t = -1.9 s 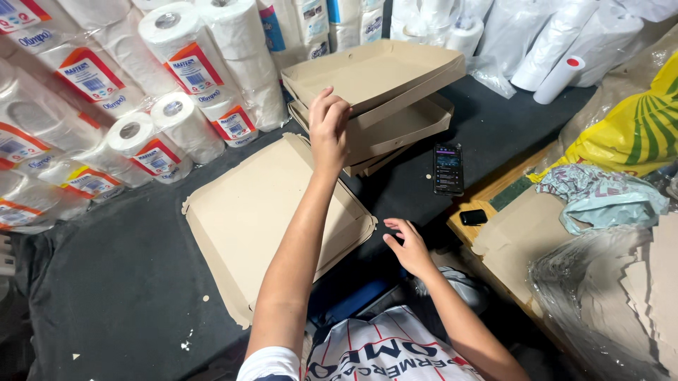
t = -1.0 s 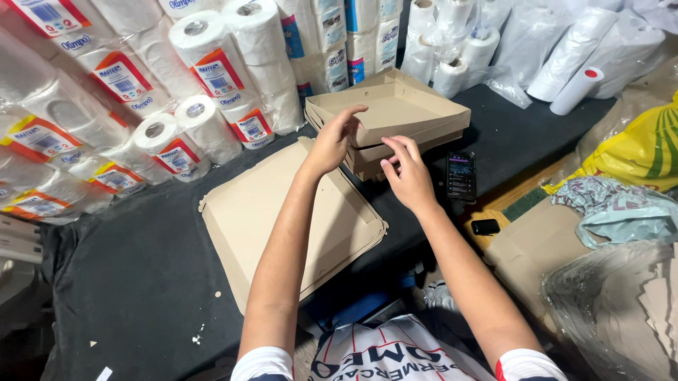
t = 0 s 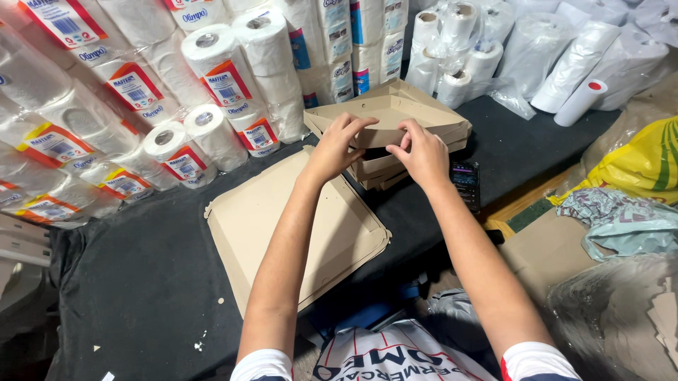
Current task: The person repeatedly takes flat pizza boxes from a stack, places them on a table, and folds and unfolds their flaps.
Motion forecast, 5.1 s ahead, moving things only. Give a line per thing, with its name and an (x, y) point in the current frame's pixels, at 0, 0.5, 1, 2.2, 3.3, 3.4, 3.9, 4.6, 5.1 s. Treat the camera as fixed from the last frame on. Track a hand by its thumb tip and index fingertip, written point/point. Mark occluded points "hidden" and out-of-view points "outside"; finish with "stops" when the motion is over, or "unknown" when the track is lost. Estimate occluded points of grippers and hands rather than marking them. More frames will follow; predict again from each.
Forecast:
brown cardboard pizza box: (388, 116) (383, 116) (384, 115) (386, 78) (274, 226) (276, 228) (276, 229) (278, 231) (285, 239)
left hand: (363, 151)/(376, 120) (347, 151)/(350, 128) (365, 149)/(351, 128) (345, 145)/(317, 142) (329, 283)/(328, 280) (341, 292)/(332, 287) (317, 302)/(324, 290) (308, 294)/(304, 294) (263, 318)/(273, 310)
right hand: (390, 150)/(400, 133) (421, 152)/(428, 144) (446, 148)/(458, 128) (479, 145)/(487, 128) (331, 295)/(325, 273) (337, 284)/(338, 279) (335, 287)/(334, 277) (340, 292)/(343, 291) (368, 249)/(368, 251)

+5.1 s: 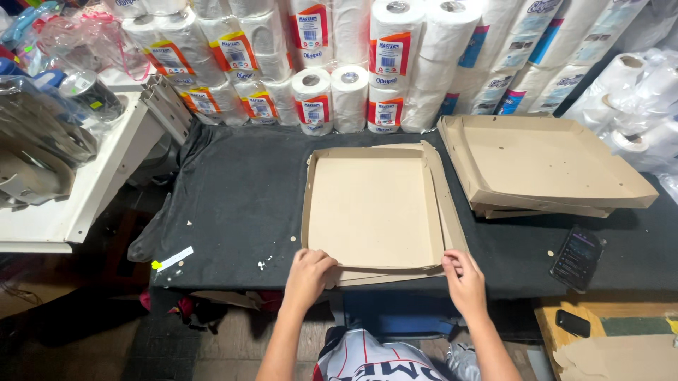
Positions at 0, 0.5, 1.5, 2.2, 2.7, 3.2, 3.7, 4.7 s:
brown cardboard pizza box: (371, 212) (385, 212) (385, 219) (397, 243) (371, 217) (363, 215) (363, 216) (358, 220)
left hand: (322, 268)/(333, 266) (385, 288)/(382, 284) (362, 280)/(355, 275) (326, 295)/(333, 293) (327, 286)/(326, 287) (333, 283)/(331, 281) (307, 262)/(315, 259) (317, 285)/(316, 286)
right hand: (443, 260)/(440, 261) (404, 278)/(397, 277) (431, 271)/(423, 282) (464, 257)/(461, 275) (445, 221)/(443, 215) (354, 290)/(345, 276) (367, 292)/(361, 289) (419, 254)/(414, 263)

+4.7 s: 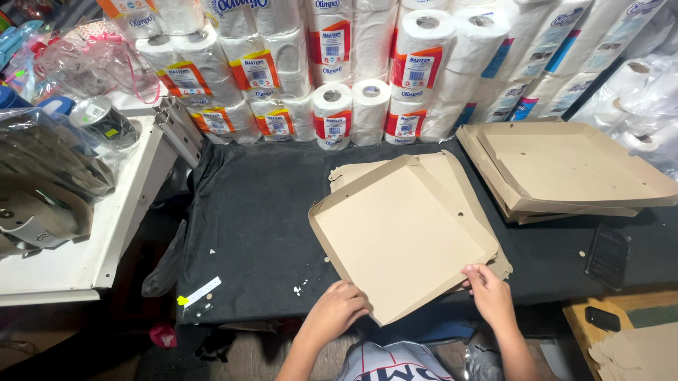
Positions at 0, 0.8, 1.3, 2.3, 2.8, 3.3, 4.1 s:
brown cardboard pizza box: (400, 239) (387, 233) (394, 235) (421, 266) (417, 243) (410, 226) (411, 229)
left hand: (370, 311)/(367, 313) (395, 307)/(391, 313) (371, 305)/(363, 292) (312, 299)/(314, 302) (342, 270)/(300, 236) (355, 287)/(343, 263) (362, 265)/(343, 271)
right hand: (467, 269)/(460, 278) (427, 294)/(416, 291) (453, 291)/(446, 303) (522, 281)/(524, 279) (499, 255)/(509, 241) (481, 265)/(479, 247) (484, 246)/(493, 243)

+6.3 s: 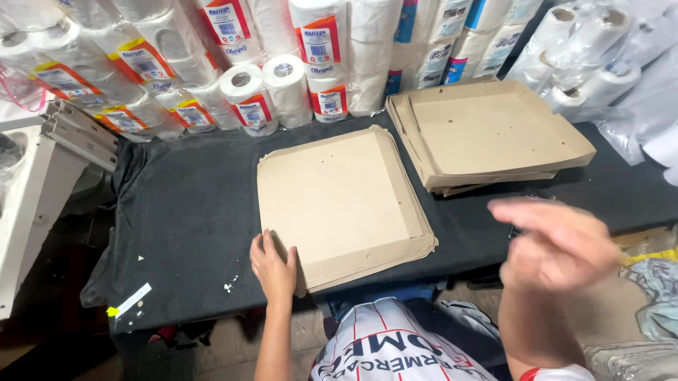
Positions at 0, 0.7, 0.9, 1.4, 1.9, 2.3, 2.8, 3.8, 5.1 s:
brown cardboard pizza box: (339, 207) (335, 205) (370, 195) stops
brown cardboard pizza box: (493, 131) (495, 128) (496, 125) (480, 104) (349, 164) (295, 209) (293, 211) (293, 212) (316, 216)
left hand: (292, 250)/(264, 233) (360, 252)/(358, 235) (358, 255)/(355, 238) (336, 263)/(333, 236) (317, 270)/(315, 248) (327, 286)/(326, 280) (339, 266)/(344, 262) (283, 265)/(286, 259) (284, 289)/(290, 291)
right hand: (569, 249)/(566, 234) (436, 166)/(443, 172) (451, 161)/(451, 166) (486, 160)/(484, 156) (405, 237)/(402, 235) (352, 256)/(348, 254) (365, 252)/(363, 241) (378, 259)/(378, 236) (316, 294)/(314, 290)

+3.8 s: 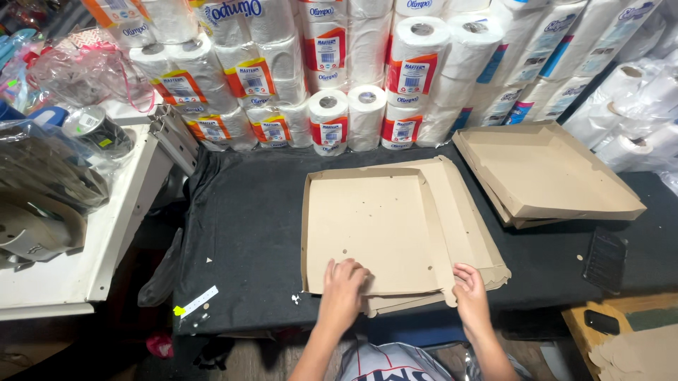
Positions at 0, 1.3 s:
brown cardboard pizza box: (371, 233) (400, 239)
left hand: (366, 284)/(369, 279) (365, 309)/(371, 312)
right hand: (457, 289)/(455, 266) (399, 318)/(395, 314)

